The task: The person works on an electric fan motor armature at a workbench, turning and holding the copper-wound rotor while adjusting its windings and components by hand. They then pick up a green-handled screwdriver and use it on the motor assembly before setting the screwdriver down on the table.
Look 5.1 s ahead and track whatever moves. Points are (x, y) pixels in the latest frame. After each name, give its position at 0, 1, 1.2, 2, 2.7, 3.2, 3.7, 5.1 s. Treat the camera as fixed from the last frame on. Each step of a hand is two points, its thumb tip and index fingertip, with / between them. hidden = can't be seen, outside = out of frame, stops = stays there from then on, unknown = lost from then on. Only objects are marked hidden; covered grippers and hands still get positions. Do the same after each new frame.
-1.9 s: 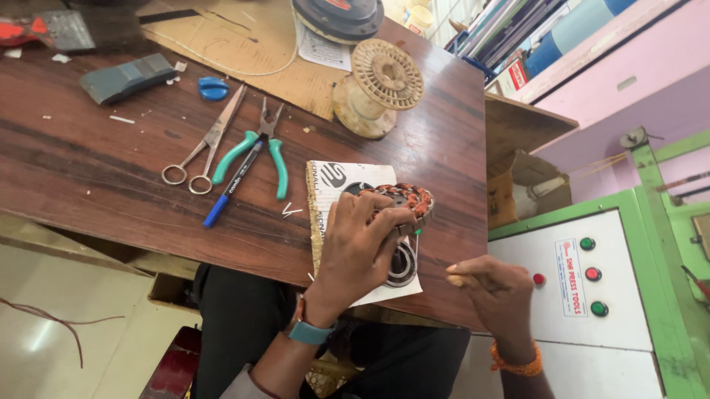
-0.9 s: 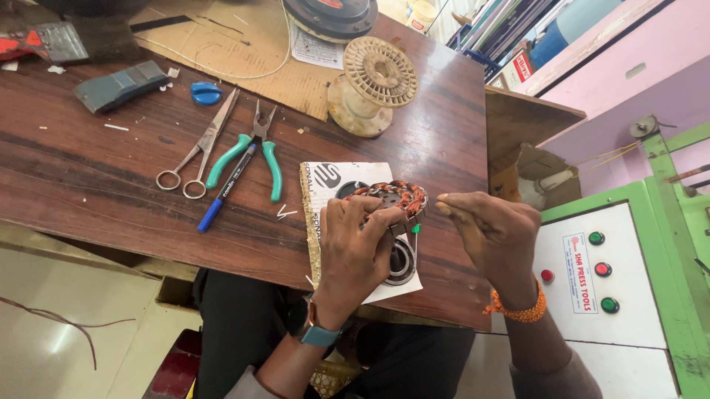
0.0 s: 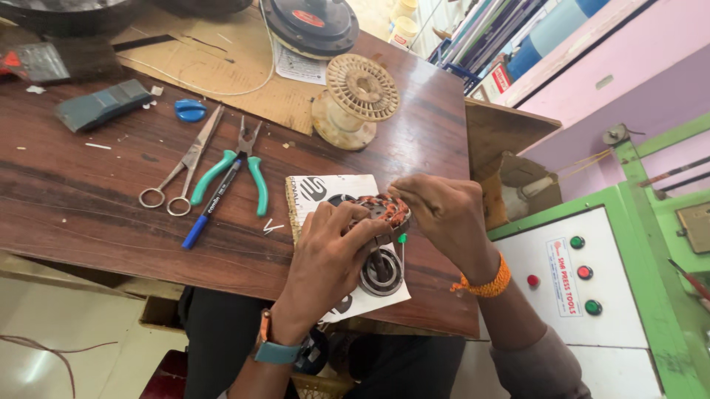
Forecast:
copper-wound fan motor armature: (378, 215) (366, 215) (364, 212) (365, 214) (370, 216) (374, 216) (363, 214) (370, 212)
left hand: (377, 244)/(386, 228) (358, 217)/(362, 200) (363, 238)/(357, 204) (364, 242)/(371, 209) (372, 239)/(374, 211) (372, 242)/(373, 211) (362, 207)/(330, 149) (369, 234)/(371, 204)
right hand: (395, 190)/(397, 182) (364, 250)/(370, 246) (362, 261)/(360, 260) (410, 201)/(409, 194) (393, 197)/(391, 191) (389, 187)/(394, 182) (372, 184)/(373, 181) (419, 204)/(425, 202)

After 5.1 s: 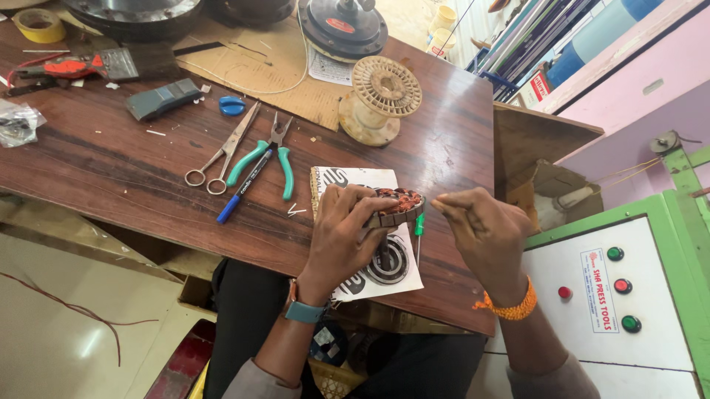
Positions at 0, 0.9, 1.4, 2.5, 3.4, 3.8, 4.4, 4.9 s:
left hand: (391, 229)/(392, 198) (393, 234)/(397, 204) (394, 233)/(366, 164) (392, 236)/(388, 192) (396, 230)/(399, 198) (397, 233)/(401, 202) (386, 201)/(366, 144) (385, 202)/(392, 194)
right hand: (439, 200)/(446, 198) (424, 202)/(436, 199) (390, 177)/(402, 173) (386, 268)/(387, 264) (424, 198)/(428, 195) (416, 190)/(423, 186) (388, 198)/(393, 191) (382, 253)/(380, 253)

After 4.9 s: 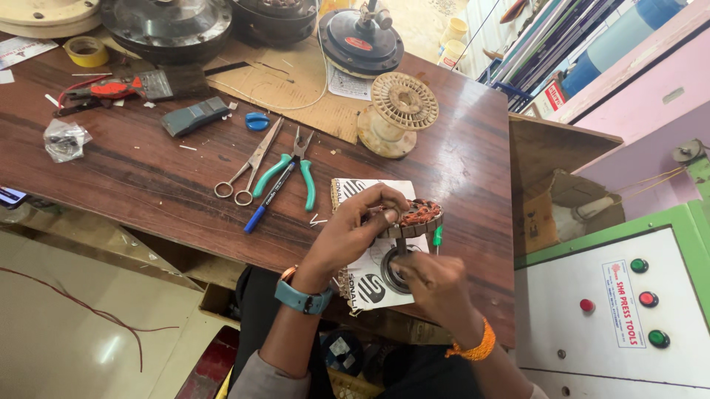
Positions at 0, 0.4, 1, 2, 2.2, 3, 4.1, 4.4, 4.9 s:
left hand: (401, 213)/(409, 205) (407, 239)/(415, 209) (404, 239)/(413, 212) (404, 217)/(409, 203) (401, 216)/(405, 208) (407, 243)/(415, 211) (407, 213)/(386, 156) (404, 220)/(410, 200) (396, 228)/(397, 217)
right hand: (398, 263)/(396, 263) (438, 270)/(436, 267) (452, 215)/(452, 208) (407, 246)/(412, 236) (409, 252)/(411, 249) (454, 233)/(456, 229) (411, 204)/(410, 198) (410, 243)/(416, 235) (396, 261)/(399, 257)

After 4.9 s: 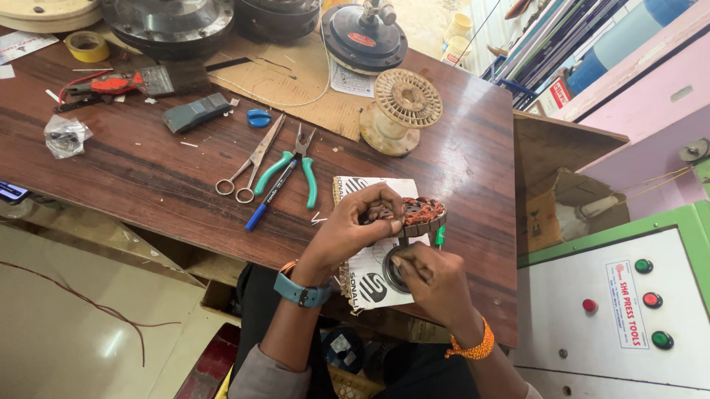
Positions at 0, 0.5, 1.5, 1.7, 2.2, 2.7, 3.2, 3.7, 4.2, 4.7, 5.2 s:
copper-wound fan motor armature: (408, 217) (408, 215) (410, 232) (409, 234) (409, 238) (407, 237) (407, 233) stops
green-handled screwdriver: (439, 241) (439, 241) (499, 245) (541, 242) (488, 236) (492, 254) (483, 249) (474, 242) (483, 242) (487, 240) (486, 248)
left hand: (399, 227)/(399, 215) (409, 224)/(406, 200) (415, 279)/(412, 231) (414, 293)/(416, 237) (411, 284)/(411, 238) (408, 279)/(408, 233) (408, 274)/(403, 216) (410, 269)/(405, 212) (409, 268)/(406, 212) (407, 267)/(404, 210) (406, 262)/(416, 222)
right hand: (398, 260)/(401, 256) (407, 262)/(406, 255) (492, 244)/(489, 235) (559, 264)/(545, 246) (490, 267)/(496, 244) (481, 287)/(490, 269) (470, 279)/(479, 257) (468, 267)/(477, 249) (474, 267)/(483, 245) (473, 265)/(481, 244) (468, 276)/(477, 257)

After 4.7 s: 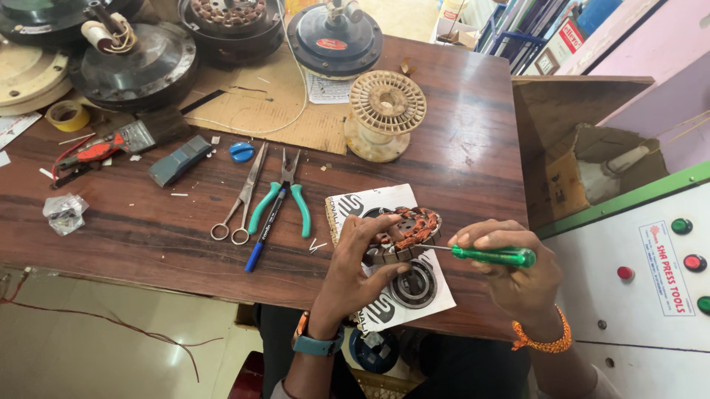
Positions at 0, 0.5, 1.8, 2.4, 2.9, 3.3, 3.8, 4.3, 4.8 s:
green-handled screwdriver: (474, 254) (471, 265) (440, 246) (413, 275) (471, 251) (472, 271) (461, 279) (465, 271) (473, 260)
left hand: (410, 271)/(397, 216) (408, 267)/(411, 226) (403, 262)/(409, 231) (396, 260)/(404, 229) (397, 260)/(407, 226) (393, 264)/(397, 227) (395, 264)/(399, 226) (396, 258)/(400, 221) (396, 255)/(400, 219)
right hand: (475, 264)/(481, 241) (470, 277)/(477, 257) (429, 262)/(428, 242) (407, 264)/(399, 255) (449, 259)/(445, 241) (458, 278)/(467, 256) (443, 285)/(449, 271) (449, 279)/(452, 265) (459, 263)/(453, 256)

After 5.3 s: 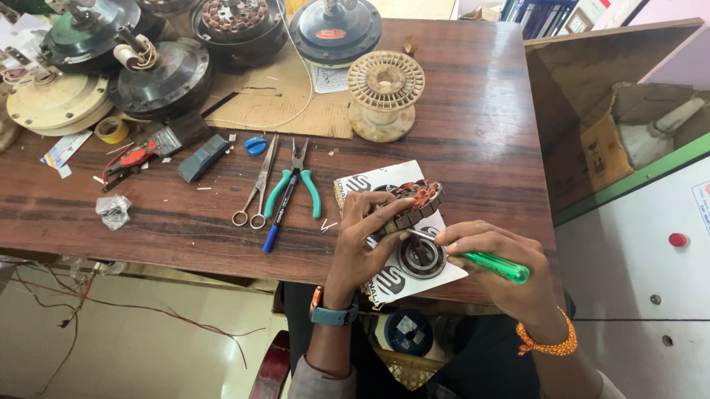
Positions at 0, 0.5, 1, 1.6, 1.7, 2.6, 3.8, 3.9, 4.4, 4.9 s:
green-handled screwdriver: (467, 255) (470, 252) (470, 238) (456, 249) (461, 256) (425, 276) (481, 214) (479, 221) (463, 211) (434, 212)
right hand: (452, 263)/(450, 248) (456, 263)/(454, 247) (452, 245)/(447, 231) (433, 263)/(437, 241) (433, 266)/(442, 247) (403, 269)/(412, 254) (461, 217)/(468, 202) (457, 222)/(466, 206) (447, 215)/(446, 193) (419, 223)/(422, 193)

